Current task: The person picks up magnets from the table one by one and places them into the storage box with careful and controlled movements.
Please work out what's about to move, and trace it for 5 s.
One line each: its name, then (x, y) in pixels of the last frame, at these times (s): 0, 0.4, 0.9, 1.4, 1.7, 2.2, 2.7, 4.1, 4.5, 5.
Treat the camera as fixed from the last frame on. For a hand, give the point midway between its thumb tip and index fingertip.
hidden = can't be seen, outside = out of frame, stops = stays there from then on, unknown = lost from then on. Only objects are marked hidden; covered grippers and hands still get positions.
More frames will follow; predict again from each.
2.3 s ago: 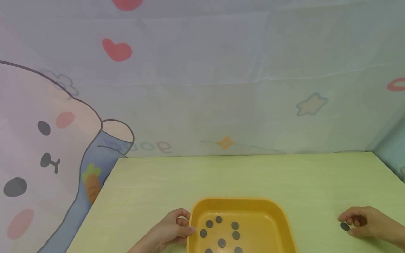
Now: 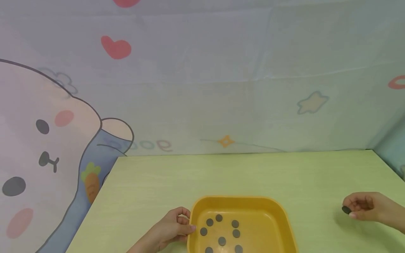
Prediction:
small black round magnet: (346, 209) (347, 206) (342, 205) (339, 201) (335, 199) (329, 194) (320, 192) (299, 193) (293, 195) (285, 198)
right hand: (336, 205) (336, 201) (333, 200) (330, 197) (327, 195) (322, 191) (314, 189) (296, 191) (289, 193) (282, 195)

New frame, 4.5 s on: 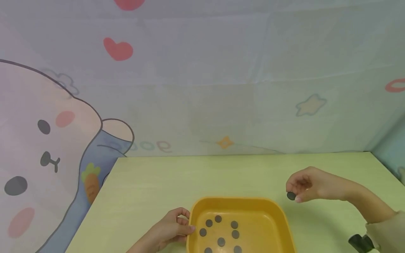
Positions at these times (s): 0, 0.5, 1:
small black round magnet: (291, 195) (283, 198) hidden

